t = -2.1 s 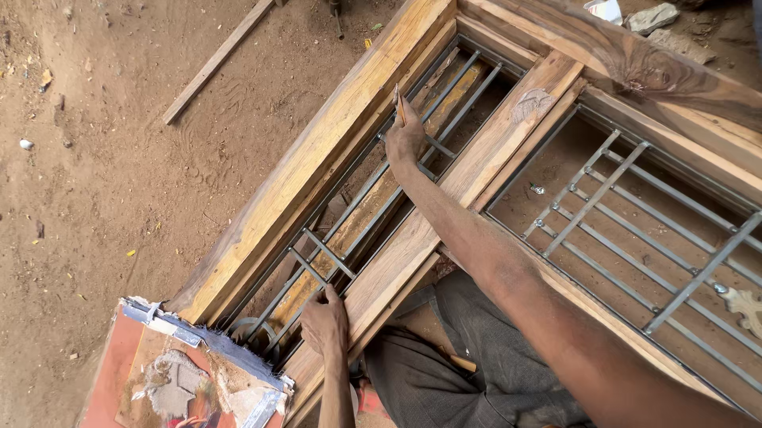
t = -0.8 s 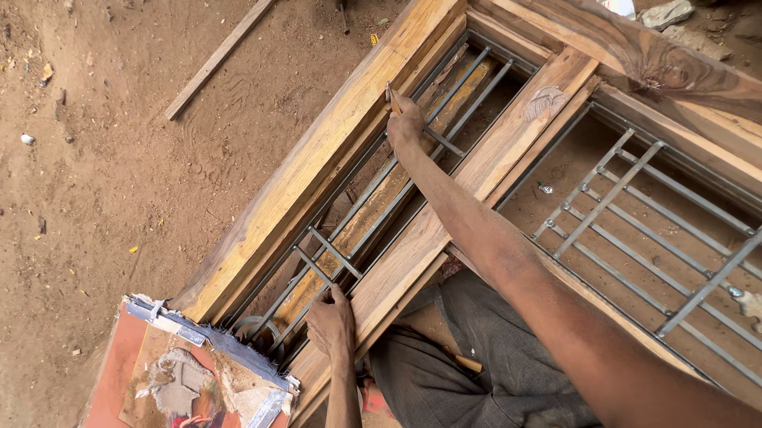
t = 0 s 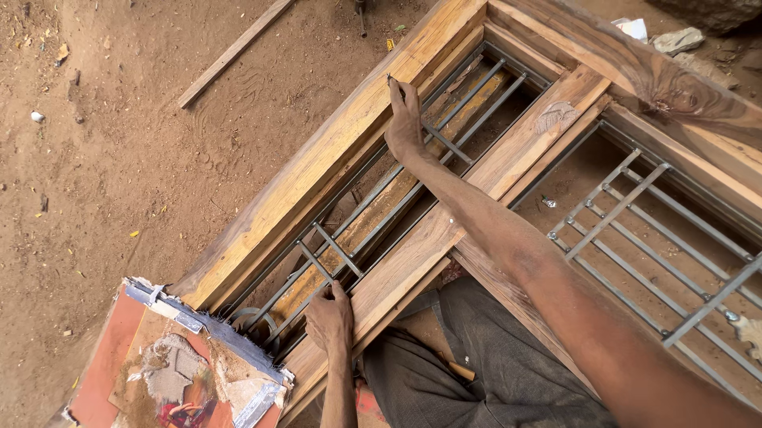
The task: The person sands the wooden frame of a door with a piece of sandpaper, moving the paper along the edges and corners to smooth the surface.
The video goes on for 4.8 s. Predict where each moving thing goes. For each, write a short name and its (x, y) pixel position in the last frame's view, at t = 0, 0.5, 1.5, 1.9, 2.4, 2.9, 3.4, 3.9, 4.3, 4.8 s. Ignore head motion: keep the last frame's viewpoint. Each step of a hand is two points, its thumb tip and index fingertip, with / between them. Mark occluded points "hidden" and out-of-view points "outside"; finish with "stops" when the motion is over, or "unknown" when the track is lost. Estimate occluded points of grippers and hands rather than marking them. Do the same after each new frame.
small flat orange-brown piece with grey tip (sandpaper/scraper): (394, 88) (384, 109) (391, 86) (405, 90) (525, 198) (544, 180) (321, 193) (322, 184) (304, 180) (303, 172)
left hand: (336, 284)/(338, 296) (341, 281)/(341, 290) (347, 279)/(347, 288) (344, 280)/(350, 293) (344, 275)/(345, 288) (366, 255)/(371, 263) (407, 248)/(404, 247) (401, 228)/(399, 227) (410, 221)/(406, 225) (409, 219)/(405, 220)
right hand: (397, 110)/(394, 81) (383, 132)/(379, 109) (398, 82)/(403, 84) (412, 75)/(413, 88) (537, 198)/(520, 185) (553, 178)/(536, 162) (333, 199)/(314, 185) (341, 177)/(318, 189) (307, 158)/(307, 185) (314, 160)/(307, 173)

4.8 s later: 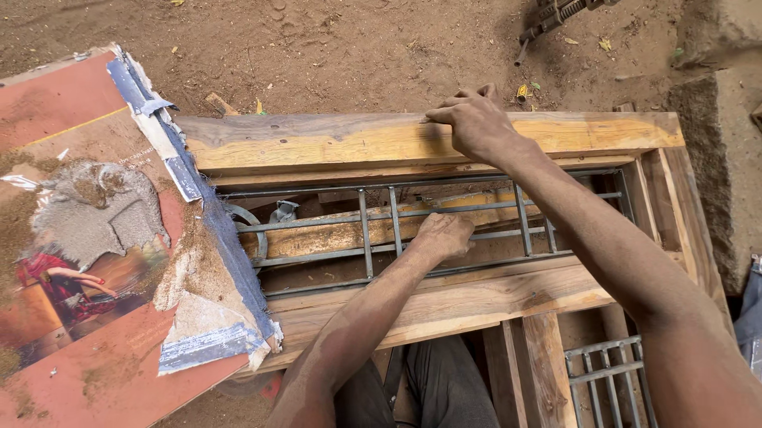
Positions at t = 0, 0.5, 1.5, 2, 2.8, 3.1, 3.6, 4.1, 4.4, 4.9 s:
small flat orange-brown piece with grey tip (sandpaper/scraper): (430, 120) (418, 122) (462, 117) (484, 127) (472, 140) (481, 137) (480, 136) (487, 121) (484, 120) (493, 132)
right hand: (459, 124)/(431, 124) (452, 118)/(419, 128) (495, 117)/(461, 125) (516, 125)/(484, 127) (497, 140)/(467, 144) (508, 143)/(479, 133) (509, 139)/(479, 144) (513, 147)/(483, 131) (515, 118)/(486, 112) (511, 139)/(490, 137)

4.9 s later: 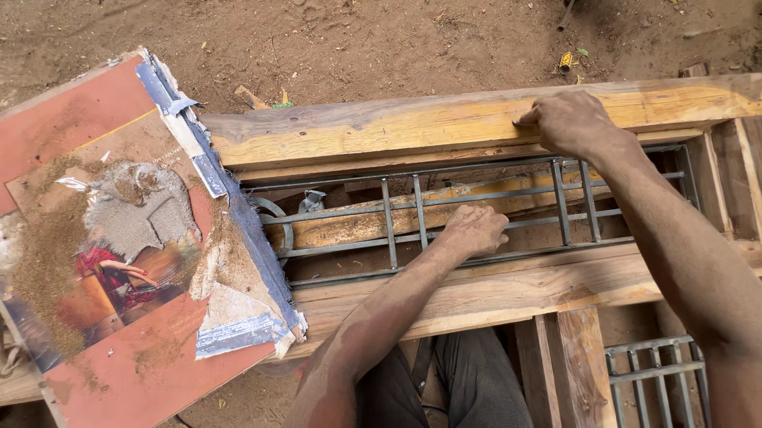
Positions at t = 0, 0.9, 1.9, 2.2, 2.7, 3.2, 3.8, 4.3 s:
small flat orange-brown piece with grey tip (sandpaper/scraper): (522, 122) (355, 131) (344, 143) (390, 152) (288, 123) (272, 129) (294, 135) (299, 141)
left hand: (505, 242)/(489, 241) (498, 241)/(491, 240) (498, 242)/(492, 243) (495, 237)/(497, 244) (499, 236)/(494, 237) (501, 234)/(502, 230) (498, 237)/(504, 227) (497, 234)/(498, 230)
right hand: (542, 130)/(518, 128) (386, 121)/(347, 130) (357, 134)/(341, 146) (391, 140)/(379, 151) (298, 136)/(287, 127) (297, 123)/(276, 134) (316, 139)/(290, 137) (327, 133)/(301, 147)

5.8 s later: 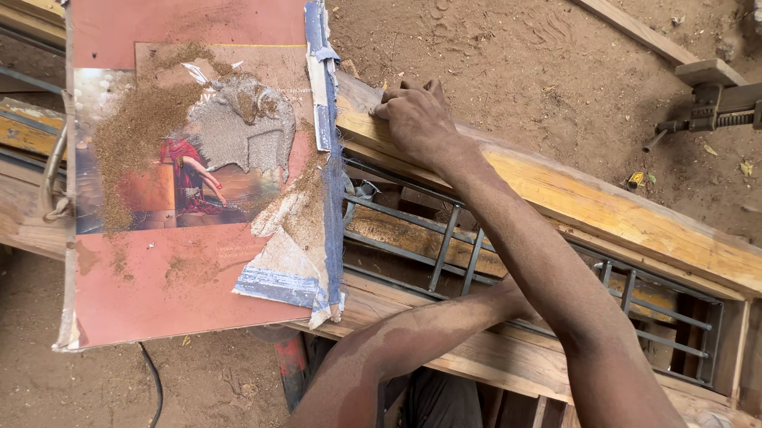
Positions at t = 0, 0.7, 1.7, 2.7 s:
small flat orange-brown piece with grey tip (sandpaper/scraper): (376, 112) (378, 135) (452, 168) (472, 173)
right hand: (384, 114)/(375, 120) (398, 154)/(380, 143) (476, 156)/(458, 169) (487, 210)/(466, 181)

